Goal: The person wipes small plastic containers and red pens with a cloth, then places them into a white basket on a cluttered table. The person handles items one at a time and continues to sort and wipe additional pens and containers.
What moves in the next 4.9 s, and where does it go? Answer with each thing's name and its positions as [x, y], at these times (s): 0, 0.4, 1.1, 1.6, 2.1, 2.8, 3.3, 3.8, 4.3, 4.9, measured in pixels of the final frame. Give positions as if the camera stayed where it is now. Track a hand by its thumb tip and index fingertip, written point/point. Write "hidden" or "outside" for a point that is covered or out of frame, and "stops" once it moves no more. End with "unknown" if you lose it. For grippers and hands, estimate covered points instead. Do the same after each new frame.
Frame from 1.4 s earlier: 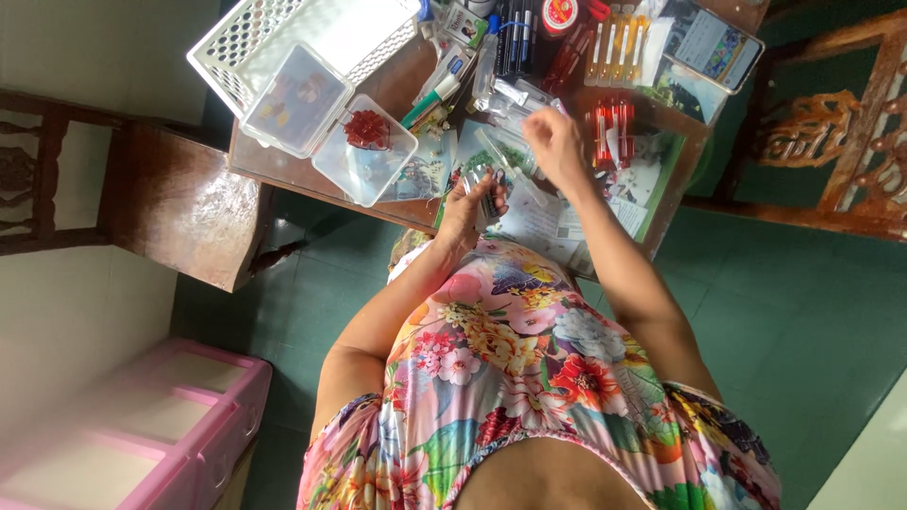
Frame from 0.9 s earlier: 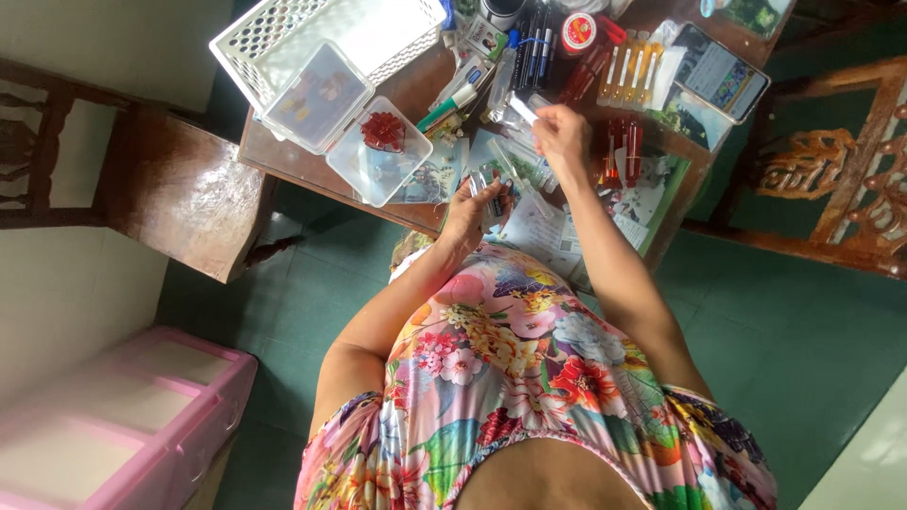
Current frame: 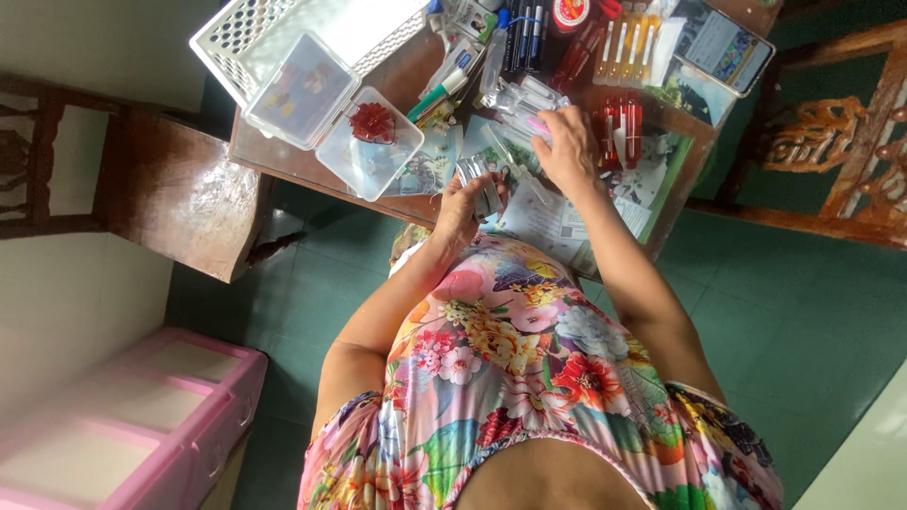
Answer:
slim clear plastic vial: [536, 188] [536, 188] hidden hidden hidden hidden [535, 170] [517, 165] [526, 160] [525, 158]
right hand: [536, 138]/[542, 115] [524, 139]/[529, 131] [511, 165]/[514, 138] [515, 134]/[529, 92] [516, 183]/[511, 171] [532, 177]/[531, 173] [531, 191]/[542, 188] [516, 187]/[524, 180] [523, 177]/[530, 174] [522, 168]/[529, 158]

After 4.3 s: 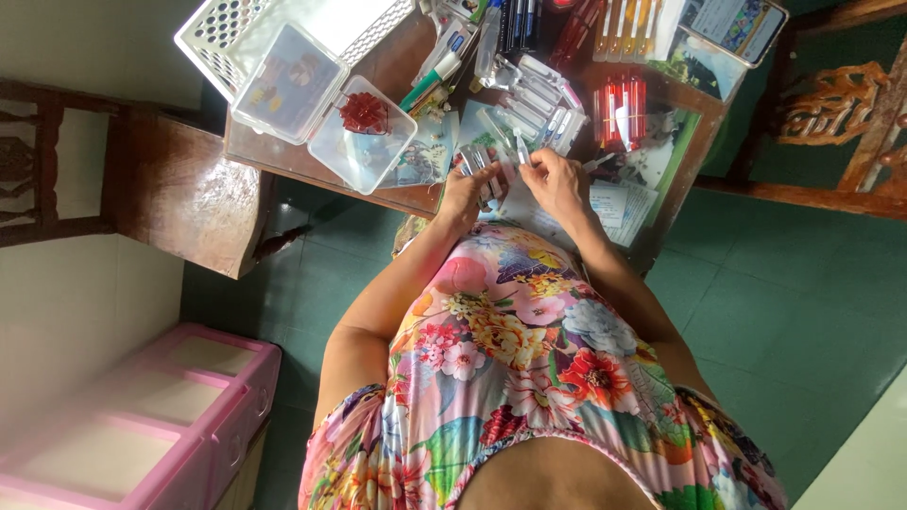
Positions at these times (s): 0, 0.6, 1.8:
left hand: [502, 164]/[495, 155] [485, 166]/[482, 164] [478, 166]/[480, 166]
right hand: [521, 167]/[528, 164] [519, 159]/[526, 148] [483, 86]/[432, 53]

